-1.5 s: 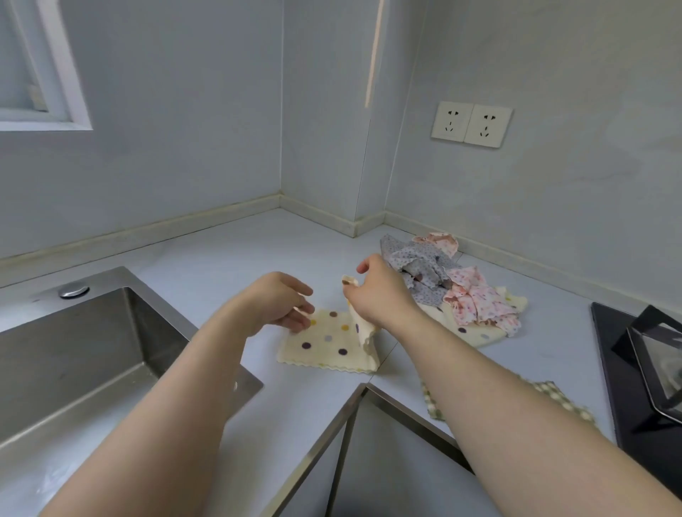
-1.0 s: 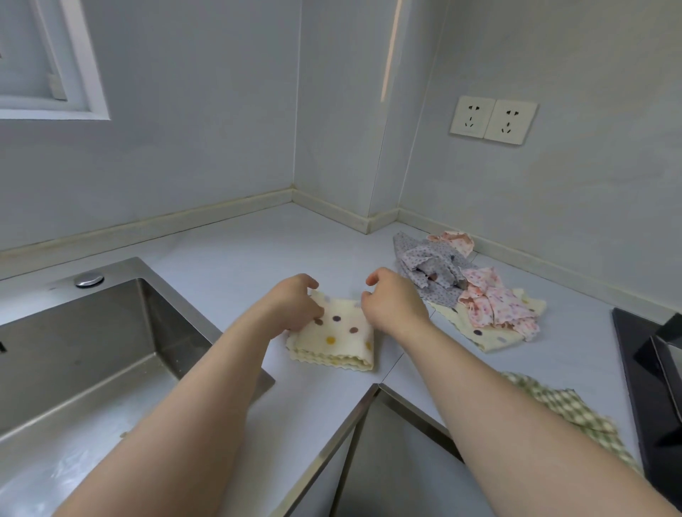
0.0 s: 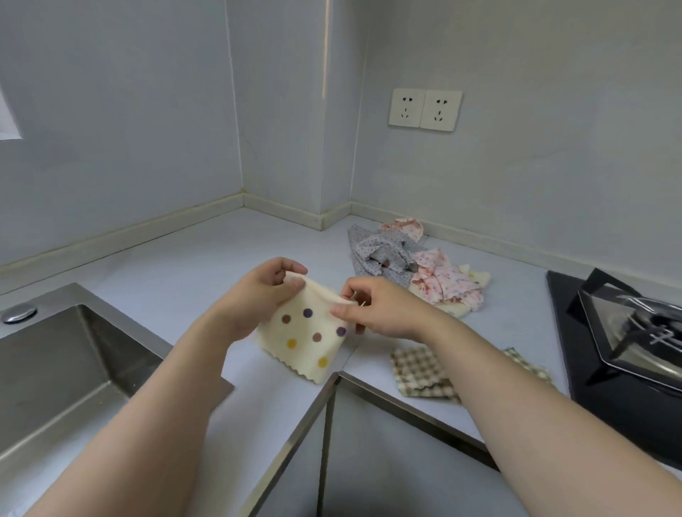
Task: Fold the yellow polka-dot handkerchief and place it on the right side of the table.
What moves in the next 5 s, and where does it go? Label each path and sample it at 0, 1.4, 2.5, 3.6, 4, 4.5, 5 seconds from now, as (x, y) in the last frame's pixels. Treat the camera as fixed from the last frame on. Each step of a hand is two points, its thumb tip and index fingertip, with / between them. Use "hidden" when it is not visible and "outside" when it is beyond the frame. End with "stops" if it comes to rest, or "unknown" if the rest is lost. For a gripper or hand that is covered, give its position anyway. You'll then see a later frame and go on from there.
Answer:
yellow polka-dot handkerchief: (304, 328) outside hidden hidden hidden hidden hidden
left hand: (300, 276)/(304, 273) outside unknown
right hand: (331, 307)/(345, 311) outside unknown

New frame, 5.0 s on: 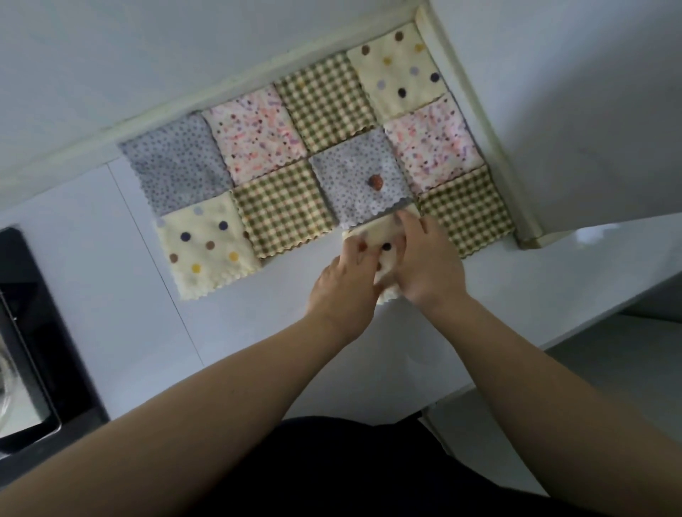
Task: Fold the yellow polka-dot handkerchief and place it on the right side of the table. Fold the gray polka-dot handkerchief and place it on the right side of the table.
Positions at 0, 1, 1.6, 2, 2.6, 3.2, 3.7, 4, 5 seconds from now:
yellow polka-dot handkerchief: (386, 254) outside stops
left hand: (382, 281)/(375, 250) (43, 487)/(55, 484) outside outside outside outside outside outside unknown
right hand: (397, 243)/(403, 210) (118, 436)/(105, 448) outside outside outside outside outside outside outside

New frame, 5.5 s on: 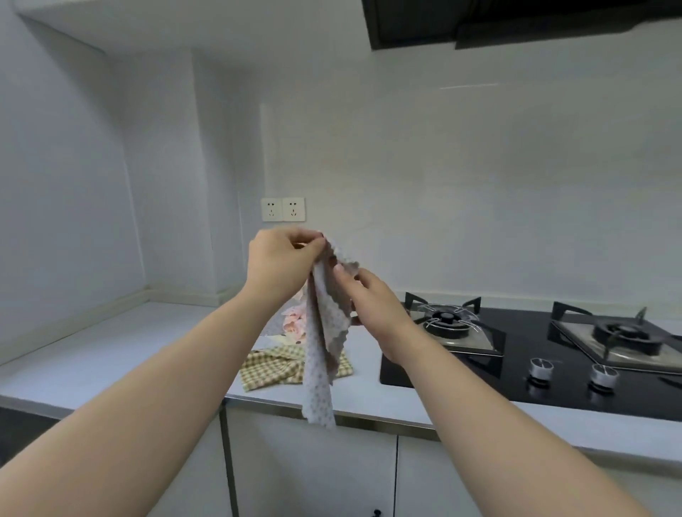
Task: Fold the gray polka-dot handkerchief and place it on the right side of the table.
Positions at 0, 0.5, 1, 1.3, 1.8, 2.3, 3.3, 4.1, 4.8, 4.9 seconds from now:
gray polka-dot handkerchief: (324, 325) (384, 325) (408, 323) (414, 311) (418, 368) (422, 367) (422, 384) (424, 388) (430, 391) (434, 392)
left hand: (317, 238)/(325, 241) (360, 275)/(358, 252) (374, 263)/(381, 269) (363, 265)/(371, 271) (361, 283)/(357, 291) (377, 314)/(384, 314) (371, 392)/(372, 391) (417, 371)/(416, 351) (407, 375)/(385, 350) (408, 374)/(388, 347)
right hand: (332, 270)/(331, 282) (381, 254)/(388, 278) (432, 304)/(440, 290) (463, 291)/(477, 303) (460, 300)/(465, 303) (469, 335)/(459, 331) (482, 398)/(481, 399) (424, 364)/(424, 348) (467, 370)/(484, 371) (475, 373)/(486, 378)

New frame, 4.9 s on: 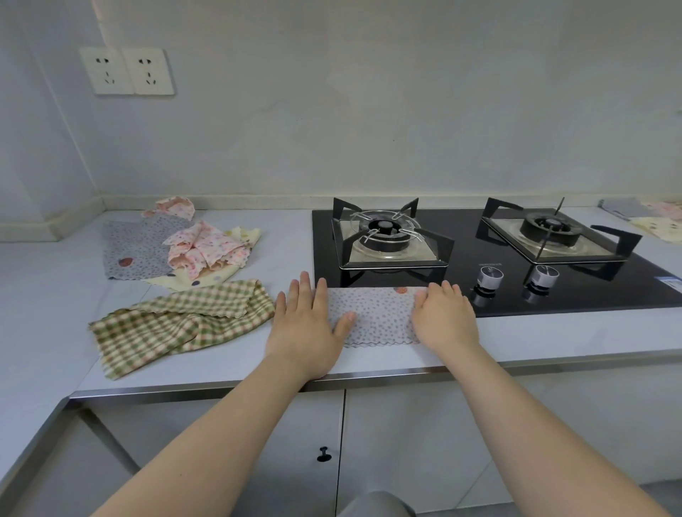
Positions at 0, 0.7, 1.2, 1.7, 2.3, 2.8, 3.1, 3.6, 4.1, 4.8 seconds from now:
gray polka-dot handkerchief: (375, 316) (414, 297) (439, 295) (411, 301) (390, 297) (383, 302) (382, 303) (377, 302) (353, 311) (314, 342)
left hand: (351, 311)/(320, 276) (437, 317)/(400, 275) (473, 318)/(424, 271) (376, 283)/(387, 271) (365, 282)/(369, 256) (354, 284)/(355, 265) (358, 275)/(352, 275) (361, 263)/(367, 258) (329, 281)/(343, 275) (282, 309)/(294, 276)
right hand: (424, 293)/(432, 294) (448, 254)/(449, 261) (462, 244)/(463, 251) (421, 235)/(426, 256) (415, 262)/(405, 258) (395, 282)/(398, 266) (393, 287)/(395, 266) (398, 285)/(402, 272) (382, 290)/(383, 285) (341, 317)/(382, 319)

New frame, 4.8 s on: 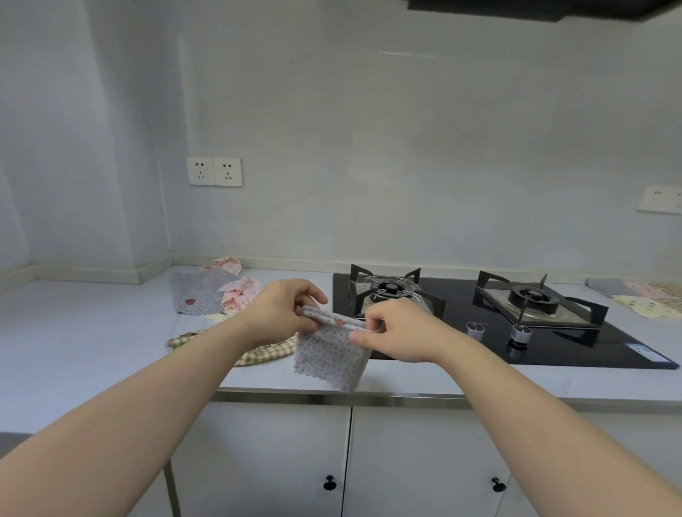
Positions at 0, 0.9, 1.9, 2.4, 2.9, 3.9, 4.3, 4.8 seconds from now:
gray polka-dot handkerchief: (331, 351) (318, 342) (329, 335) (338, 343) (370, 336) outside outside outside
left hand: (311, 328)/(321, 306) (303, 307)/(321, 295) (325, 307)/(325, 313) (323, 306)/(325, 315) (351, 304)/(353, 318) outside outside outside
right hand: (350, 333)/(377, 337) (340, 334)/(361, 348) (362, 303)/(348, 324) (377, 307)/(366, 328) (401, 316)/(394, 335) outside outside outside

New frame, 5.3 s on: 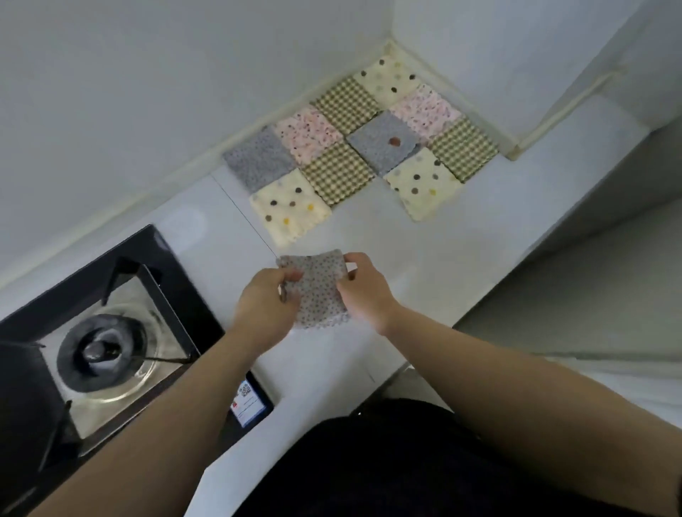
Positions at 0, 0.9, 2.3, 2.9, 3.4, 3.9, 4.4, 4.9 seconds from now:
gray polka-dot handkerchief: (317, 289) (479, 182) (490, 184) (492, 179) (499, 184) (499, 184) hidden hidden
left hand: (295, 288)/(302, 271) (475, 192)/(466, 173) (473, 193)/(487, 179) (449, 191)/(456, 179) (324, 266)/(332, 260) (207, 511)/(221, 482) outside outside
right hand: (342, 273)/(342, 259) (506, 160)/(496, 158) (505, 165)/(500, 159) (483, 162)/(483, 155) (358, 210)/(341, 212) (265, 385)/(241, 384) outside outside

